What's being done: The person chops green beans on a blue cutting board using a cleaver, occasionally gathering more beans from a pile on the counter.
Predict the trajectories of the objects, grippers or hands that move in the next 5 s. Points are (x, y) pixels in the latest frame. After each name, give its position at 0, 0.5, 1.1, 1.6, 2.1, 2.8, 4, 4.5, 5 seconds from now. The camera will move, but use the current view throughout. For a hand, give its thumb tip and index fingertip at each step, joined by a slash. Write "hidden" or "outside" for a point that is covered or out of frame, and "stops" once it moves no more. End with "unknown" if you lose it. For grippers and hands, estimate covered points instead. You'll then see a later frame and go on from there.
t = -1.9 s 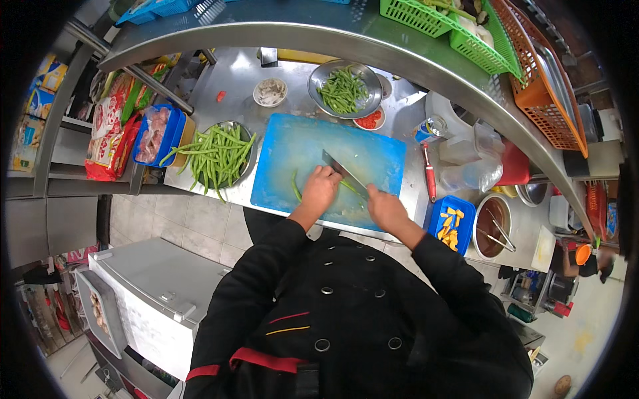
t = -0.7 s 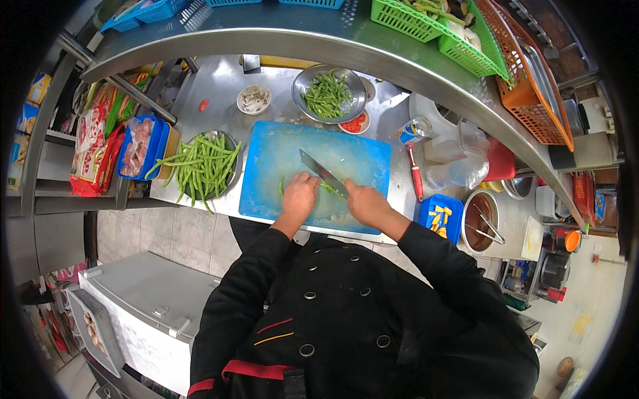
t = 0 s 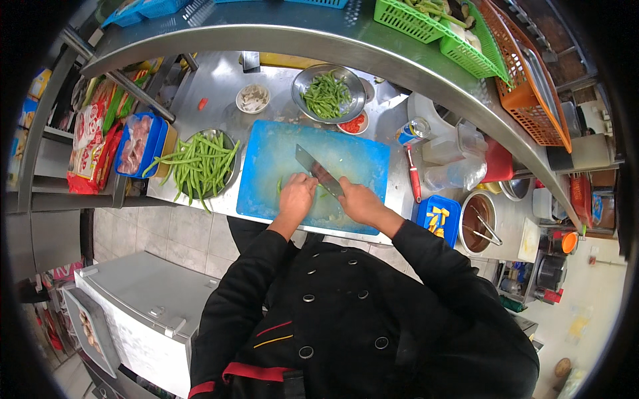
steel cleaver: (321, 172) (315, 167) (311, 163) (330, 173) (334, 187) (316, 168) (311, 168) (311, 169) (306, 167)
single green bean: (280, 186) (280, 186) (285, 203) (322, 189) (322, 189) (319, 183) (315, 184) stops
left hand: (314, 187)/(315, 183) (317, 187)/(317, 185) (286, 186)/(282, 181) (315, 186)/(318, 183) (317, 187)/(318, 185) (318, 186)/(317, 184) (312, 185)/(310, 181) stops
right hand: (341, 197)/(343, 187) (337, 195)/(340, 184) (332, 191)/(332, 178) (353, 198)/(355, 186) (362, 211)/(360, 201) (340, 197)/(341, 185) (335, 197)/(338, 187) (338, 197)/(337, 188) (335, 189)/(334, 179)

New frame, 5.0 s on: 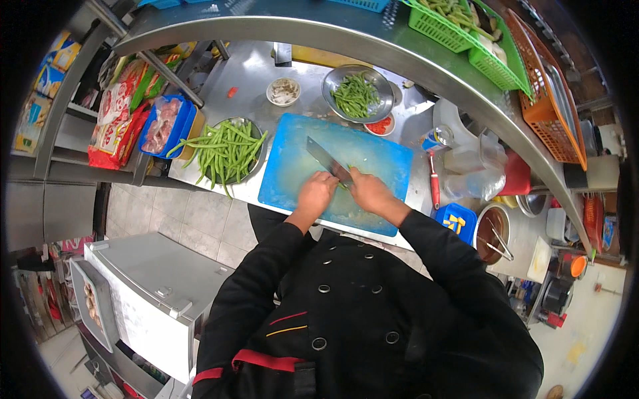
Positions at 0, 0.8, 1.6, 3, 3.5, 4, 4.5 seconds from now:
steel cleaver: (330, 163) (333, 188) (333, 186) (331, 183) (330, 182) (330, 182) (337, 185)
left hand: (335, 185)/(336, 181) (202, 139)/(203, 131) (210, 155)/(212, 142) (196, 160)/(194, 155) (199, 168)/(191, 166) (212, 158)/(208, 145) (249, 151)/(238, 137)
right hand: (357, 187)/(357, 177) (355, 211)/(359, 202) (354, 210)/(358, 199) (354, 205)/(357, 193) (352, 205)/(355, 192) (352, 203)/(355, 190) (362, 206)/(364, 196)

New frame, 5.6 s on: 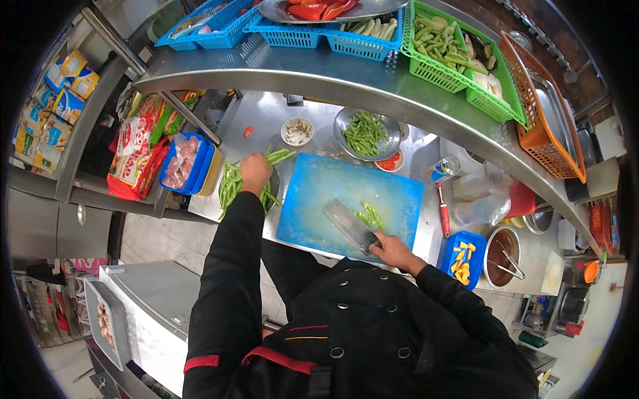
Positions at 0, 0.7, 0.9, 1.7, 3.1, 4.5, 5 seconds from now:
steel cleaver: (351, 226) (355, 226) (348, 225) (375, 211) (392, 213) (375, 210) (370, 206)
bunch of green beans: (272, 160) (256, 146) (269, 187) (324, 208) (316, 200) (306, 219) (306, 219)
left hand: (266, 164)/(262, 162) (258, 160)/(254, 150) (260, 191)/(266, 180) (320, 216)/(329, 198) (323, 209)/(326, 202) (359, 213)/(361, 211) (360, 213)/(362, 210)
right hand: (371, 248)/(376, 241) (373, 246)/(376, 237) (369, 248)/(370, 238) (389, 236)/(393, 228) (404, 239)/(407, 232) (395, 234)/(396, 225) (387, 230)/(386, 222)

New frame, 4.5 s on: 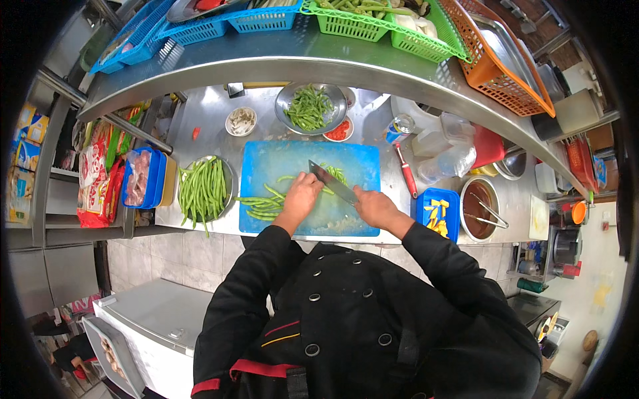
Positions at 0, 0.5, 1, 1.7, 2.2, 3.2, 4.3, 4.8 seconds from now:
steel cleaver: (333, 184) (328, 181) (312, 172) (318, 177) (308, 170) (308, 174) (302, 169) (301, 170)
left hand: (318, 190)/(320, 187) (319, 189)/(321, 186) (319, 189)/(319, 187) (312, 188)/(312, 184) (312, 188)/(312, 182) (306, 184)/(306, 181) (306, 184)/(306, 181) (297, 185)/(296, 184)
right hand: (359, 203)/(358, 195) (350, 201)/(348, 193) (339, 193)/(338, 184) (343, 196)/(340, 187) (333, 194)/(332, 184) (335, 191)/(333, 184) (329, 190)/(327, 181) (324, 192)/(324, 182)

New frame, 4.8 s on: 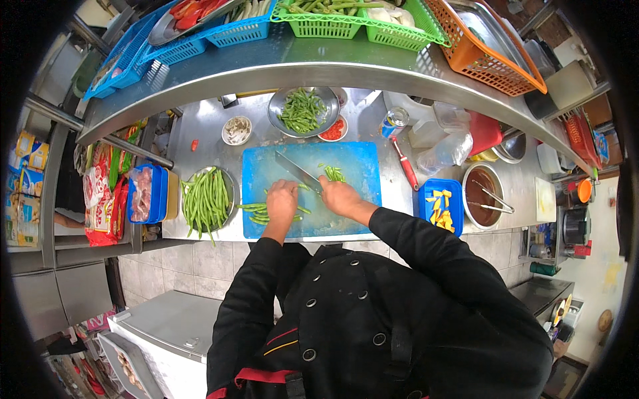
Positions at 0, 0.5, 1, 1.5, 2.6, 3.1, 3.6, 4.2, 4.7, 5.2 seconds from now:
steel cleaver: (300, 173) (300, 174) (312, 179) (312, 185) (322, 179) (321, 181) (306, 174) (308, 168) (303, 168) (314, 173)
single green bean: hidden hidden hidden (289, 199) (310, 184) (311, 185) (308, 183) (307, 183) (302, 185) (315, 189)
left hand: (298, 188)/(296, 187) (308, 189)/(306, 189) (308, 190)/(306, 189) (277, 195)/(281, 193) (308, 188)/(308, 186) (309, 186)/(309, 182) (309, 185)/(309, 182) (310, 187)/(310, 184) (293, 185)/(297, 180) (307, 189)/(306, 187)
right hand: (325, 193)/(324, 182) (329, 193)/(327, 182) (334, 192)/(329, 184) (335, 201)/(335, 191) (352, 197)/(349, 187) (349, 196)/(345, 188) (336, 191)/(332, 182) (331, 194)/(332, 183) (325, 189)/(327, 177) (343, 189)/(340, 181)

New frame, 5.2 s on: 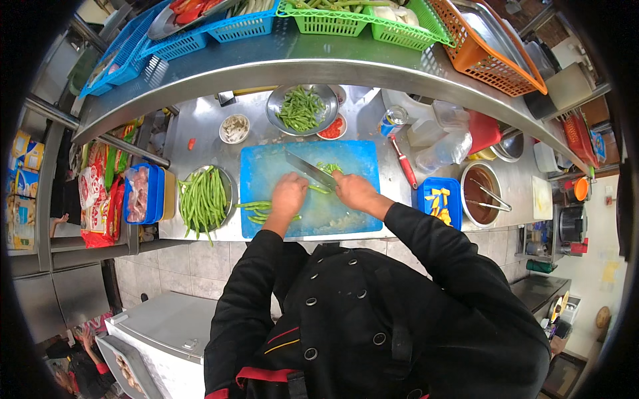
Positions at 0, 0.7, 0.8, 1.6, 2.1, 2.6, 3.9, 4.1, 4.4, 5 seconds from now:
steel cleaver: (313, 172) (314, 176) (316, 180) (314, 178) (305, 174) (307, 176) (286, 166) (293, 173) (322, 174) (318, 173)
single green bean: hidden hidden hidden hidden hidden hidden hidden (276, 199) (276, 191) (307, 180)
left hand: (305, 188)/(305, 185) (315, 189)/(315, 187) (314, 190)/(314, 187) (313, 190)/(311, 188) (304, 187)/(304, 185) (305, 186)/(305, 183) (298, 191)/(298, 187) (266, 195)/(270, 190) (266, 192)/(270, 189) (306, 185)/(307, 179)
right hand: (342, 187)/(339, 179) (345, 199)/(342, 189) (348, 197)/(343, 188) (338, 195)/(336, 184) (333, 192)/(332, 181) (333, 193)/(330, 184) (313, 184)/(311, 175) (317, 192)/(315, 182) (341, 195)/(342, 184) (344, 194)/(342, 181)

